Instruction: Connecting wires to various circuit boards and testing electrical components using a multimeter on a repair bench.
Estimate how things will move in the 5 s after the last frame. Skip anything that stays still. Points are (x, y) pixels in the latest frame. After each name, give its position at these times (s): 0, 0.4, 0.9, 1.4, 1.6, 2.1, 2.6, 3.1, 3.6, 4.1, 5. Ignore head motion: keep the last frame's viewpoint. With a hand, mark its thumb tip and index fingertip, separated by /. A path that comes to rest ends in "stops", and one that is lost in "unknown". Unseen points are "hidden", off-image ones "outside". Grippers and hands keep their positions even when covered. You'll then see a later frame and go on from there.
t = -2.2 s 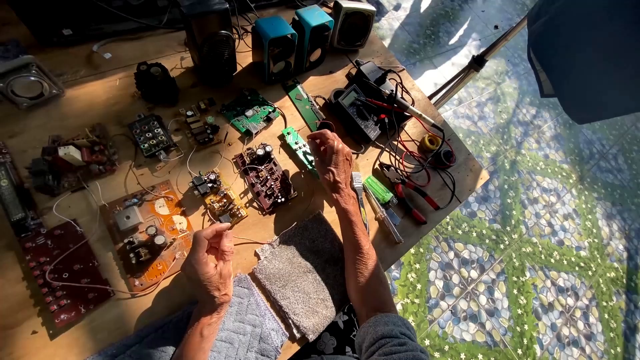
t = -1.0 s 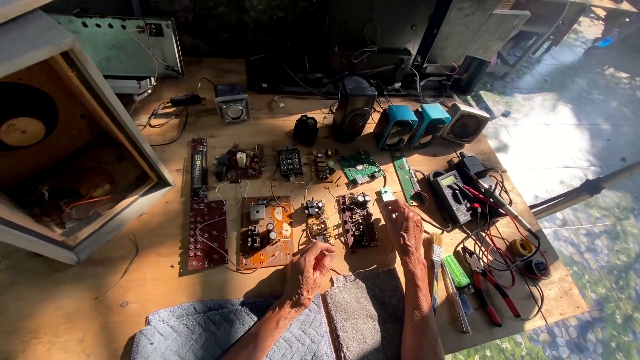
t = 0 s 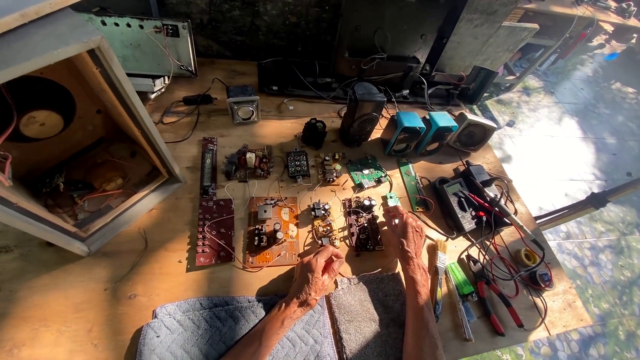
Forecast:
left hand: (341, 259)/(339, 260) (341, 261)/(338, 262) (340, 261)/(338, 261) (342, 262)/(340, 261) (341, 264)/(340, 264) (341, 263)/(339, 262) (340, 256)/(340, 257) (328, 249)/(333, 246) (318, 251)/(325, 244) (334, 258)/(337, 254) (417, 268)/(410, 255)
right hand: (386, 216)/(386, 213) (385, 217)/(384, 215) (383, 218)/(382, 215) (382, 217)/(380, 217) (382, 219)/(379, 218) (383, 219)/(379, 217) (381, 218)/(379, 215) (392, 201)/(390, 201) (409, 160)/(408, 157) (403, 163)/(402, 164) (401, 179)/(399, 176)

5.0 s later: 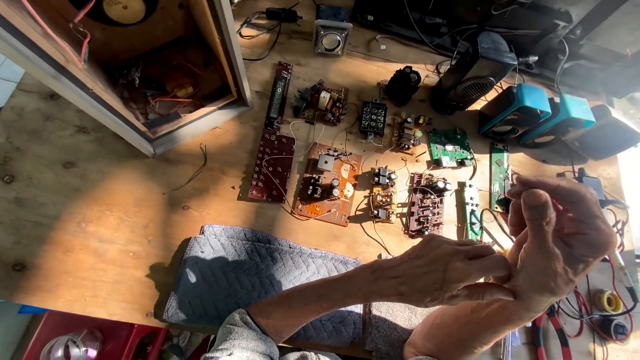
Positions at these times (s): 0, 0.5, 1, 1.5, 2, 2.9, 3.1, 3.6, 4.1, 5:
thin white wire: hidden hidden hidden hidden hidden hidden (442, 169) (441, 157) (438, 154) (443, 152)
left hand: (503, 299)/(497, 278) (488, 291)/(487, 280) (476, 297)/(475, 285) (466, 291)/(462, 286) (460, 287)/(440, 280) (338, 119)/(348, 110) (354, 130)/(351, 122) (359, 139)/(354, 133) (348, 134)/(350, 132) (354, 135)/(360, 137)
right hand: (535, 189)/(527, 181) (501, 197)/(499, 190) (490, 200)/(484, 195) (460, 207)/(458, 201) (446, 208)/(440, 202) (455, 153)/(454, 153) (447, 154)/(457, 143) (447, 158)/(443, 151) (437, 162)/(436, 163) (441, 161)/(435, 168)

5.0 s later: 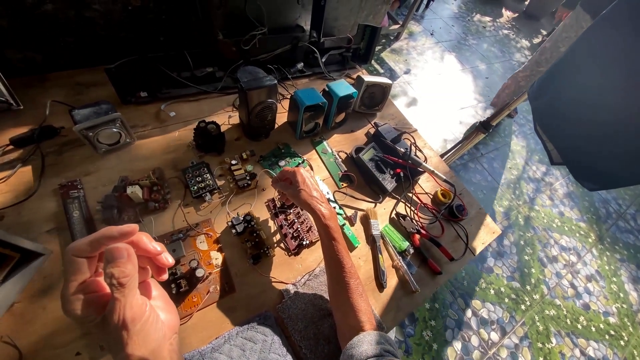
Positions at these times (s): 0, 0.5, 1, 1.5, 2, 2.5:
thin white wire: (271, 174) (272, 177) (274, 174) (272, 172) (277, 185) (271, 187)
left hand: (118, 245)/(133, 239) (118, 244)/(134, 235) (126, 350)/(104, 319) (8, 325)/outside (57, 284)/(41, 269) (107, 260)/(101, 243)
right hand: (273, 183)/(274, 190) (278, 183)/(275, 189) (282, 182)/(280, 184) (281, 181)/(281, 182) (287, 183)/(282, 182) (274, 189)/(276, 188)

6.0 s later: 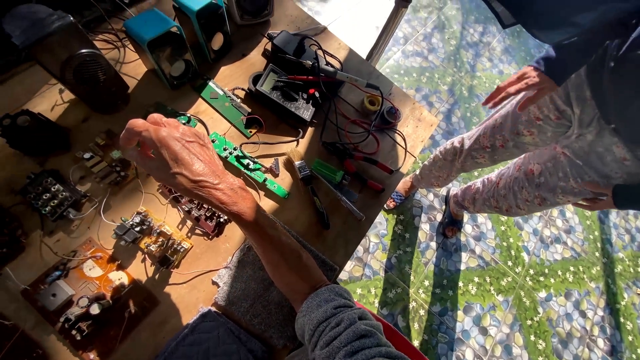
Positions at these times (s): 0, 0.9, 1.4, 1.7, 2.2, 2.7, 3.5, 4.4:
long rectangular green circuit board: (228, 108) (228, 108) (228, 108) (228, 108) (228, 108) (228, 108) (228, 108) (306, 68)
right hand: (137, 153)/(132, 150) (367, 5)/outside outside (284, 48)/(267, 28) outside outside outside (301, 101)/(316, 93)

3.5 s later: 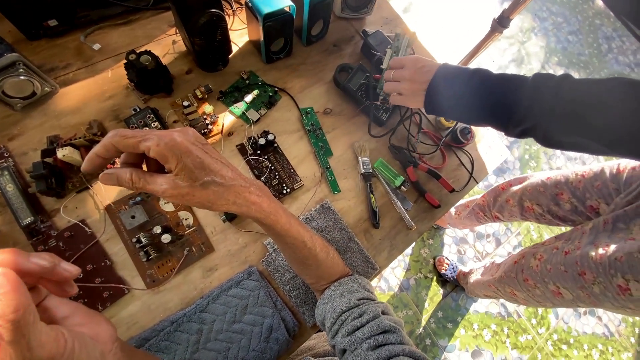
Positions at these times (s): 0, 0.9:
left hand: (4, 271)/(53, 273) outside/(5, 245)
right hand: (107, 181)/(88, 168) (384, 98)/(400, 94)

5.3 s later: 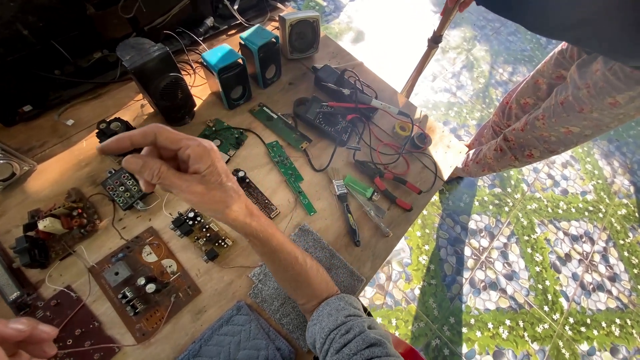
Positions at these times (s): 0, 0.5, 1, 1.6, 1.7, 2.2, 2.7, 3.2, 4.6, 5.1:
right hand: (129, 163)/(108, 145) (126, 177)/(100, 157) (152, 146)/(130, 120) (87, 251)/(54, 239) (80, 262)/(50, 250) (75, 267)/(47, 258) (71, 263)/(47, 251) (88, 216)/(66, 190) (201, 122)/(215, 95) (199, 122)/(208, 97)

